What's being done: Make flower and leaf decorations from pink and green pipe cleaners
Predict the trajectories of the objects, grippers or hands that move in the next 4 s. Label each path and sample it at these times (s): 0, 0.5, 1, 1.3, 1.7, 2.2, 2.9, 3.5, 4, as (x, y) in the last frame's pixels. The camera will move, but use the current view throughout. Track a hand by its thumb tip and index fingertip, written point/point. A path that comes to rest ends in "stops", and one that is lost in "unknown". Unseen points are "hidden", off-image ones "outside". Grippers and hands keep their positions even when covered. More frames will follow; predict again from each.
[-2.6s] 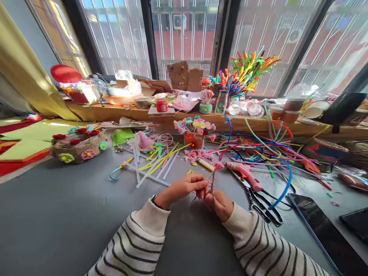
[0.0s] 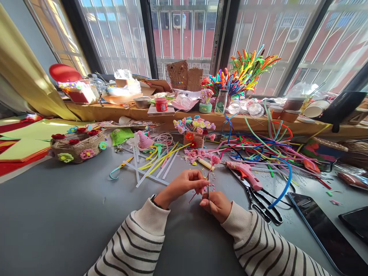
pink pipe cleaner flower: (214, 160) (213, 160) (214, 162) (220, 164) (220, 164) (217, 163) (216, 163) (213, 158) (204, 152)
left hand: (210, 183)/(203, 186) (210, 185)/(203, 187) (210, 186)/(203, 188) (210, 185)/(203, 187) (210, 185)/(203, 187) (210, 184)/(204, 189) (210, 186)/(204, 190) (207, 177)/(205, 182) (200, 168)/(202, 170)
right hand: (201, 201)/(209, 210) (201, 201)/(210, 210) (201, 199)/(211, 212) (203, 198)/(210, 211) (203, 206)/(207, 212) (202, 202)/(211, 212) (202, 203)/(211, 212) (203, 197)/(212, 218) (201, 194)/(203, 212)

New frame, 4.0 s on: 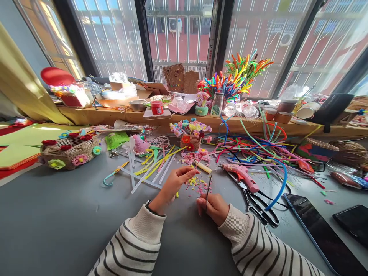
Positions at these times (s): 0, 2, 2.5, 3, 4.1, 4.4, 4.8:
pink pipe cleaner flower: (201, 156) (195, 177) (195, 176) (194, 169) (197, 177) (187, 155) (196, 156)
small scissors: (208, 192) (199, 188) (199, 188) (199, 188) (203, 190) (205, 186) (204, 184)
blue-edged black smartphone: (319, 233) (317, 224) (324, 222) (312, 220) hidden hidden hidden
left hand: (196, 172)/(199, 174) (201, 179)/(201, 180) (201, 179)/(201, 180) (200, 175)/(200, 177) (200, 173)/(201, 178) (193, 167)/(194, 174) (198, 171)/(198, 179)
right hand: (198, 198)/(200, 217) (312, 229)/(353, 219) (310, 226)/(350, 210) (302, 223)/(324, 208) (201, 188)/(201, 196) (202, 188)/(204, 198) (199, 192)/(205, 198)

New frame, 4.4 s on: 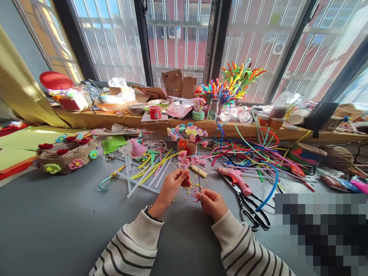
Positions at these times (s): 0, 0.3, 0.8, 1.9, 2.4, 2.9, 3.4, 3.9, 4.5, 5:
pink pipe cleaner flower: (183, 159) (192, 161) (200, 162) (200, 163) (198, 163) (199, 164) stops
left hand: (189, 171)/(189, 178) (193, 175)/(194, 183) (198, 181)/(196, 192) (198, 184)/(195, 188) (199, 185)/(195, 189) stops
right hand: (197, 192)/(199, 201) (194, 196)/(200, 201) (192, 199)/(201, 204) (193, 199)/(204, 204) (194, 198)/(204, 204) (195, 196)/(202, 205) (195, 197)/(204, 203) (196, 195)/(203, 202) stops

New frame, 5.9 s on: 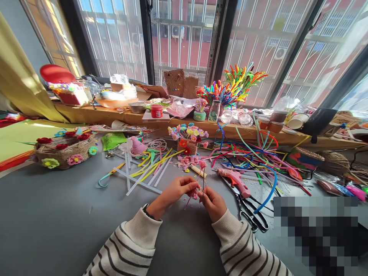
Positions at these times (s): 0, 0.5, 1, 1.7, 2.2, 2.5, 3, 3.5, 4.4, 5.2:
pink pipe cleaner flower: (202, 165) (194, 164) (196, 161) (204, 167) stops
left hand: (198, 184)/(198, 189) (189, 175)/(190, 174) (196, 181)/(194, 181) (200, 189)/(198, 188) (199, 188)/(198, 187) (199, 188)/(198, 188) (199, 187)/(197, 188) (199, 186)/(197, 187) (198, 184)/(197, 189) (199, 188)/(196, 191)
right hand: (198, 191)/(203, 201) (196, 192)/(202, 201) (196, 197)/(201, 203) (196, 195)/(205, 203) (196, 194)/(204, 203) (195, 196)/(202, 205) (195, 194)/(204, 203) (195, 194)/(201, 204) (194, 197)/(201, 206) (193, 198)/(204, 206)

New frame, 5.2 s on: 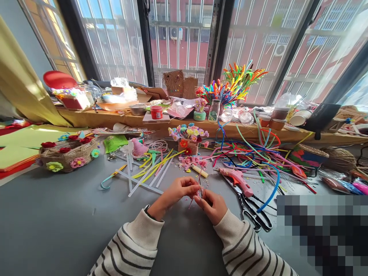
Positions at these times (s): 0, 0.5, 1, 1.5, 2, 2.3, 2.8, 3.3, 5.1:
pink pipe cleaner flower: (203, 164) (201, 163) (199, 162) (204, 164) (208, 161) (209, 163) (194, 191) (193, 191) (166, 178)
left hand: (200, 188)/(197, 191) (200, 187)/(196, 190) (199, 184)/(196, 188) (199, 185)/(197, 189) (195, 179)/(196, 186) (196, 180)/(196, 187) (197, 181)/(198, 189) (198, 182)/(198, 189) (192, 176)/(194, 175)
right hand: (195, 198)/(205, 206) (196, 197)/(207, 206) (196, 196)/(207, 205) (196, 196)/(204, 206) (198, 195)/(199, 207) (198, 196)/(197, 207) (197, 195)/(203, 205) (197, 197)/(203, 206) (203, 195)/(196, 206)

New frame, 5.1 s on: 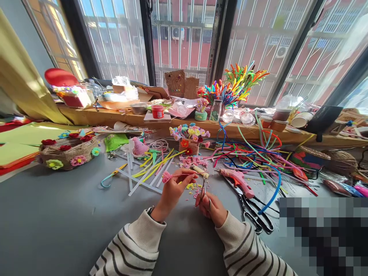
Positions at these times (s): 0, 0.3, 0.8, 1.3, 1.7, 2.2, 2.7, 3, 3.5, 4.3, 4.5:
pink pipe cleaner flower: (167, 177) (174, 194) (191, 214) (197, 221) (197, 224) (191, 219) (192, 220) (190, 221) (193, 215) stops
left hand: (194, 176)/(195, 175) (197, 184)/(201, 182) (196, 179)/(198, 175) (202, 185)/(198, 192) (202, 187)/(199, 193) (201, 186)/(197, 190) (200, 185)/(197, 190) (201, 186)/(197, 191) stops
right hand: (204, 195)/(197, 206) (204, 196)/(196, 207) (199, 193)/(200, 205) (196, 197)/(194, 203) (197, 198)/(200, 207) (201, 197)/(200, 210) (199, 197)/(202, 210) (201, 197)/(199, 211) (200, 194)/(199, 207) stops

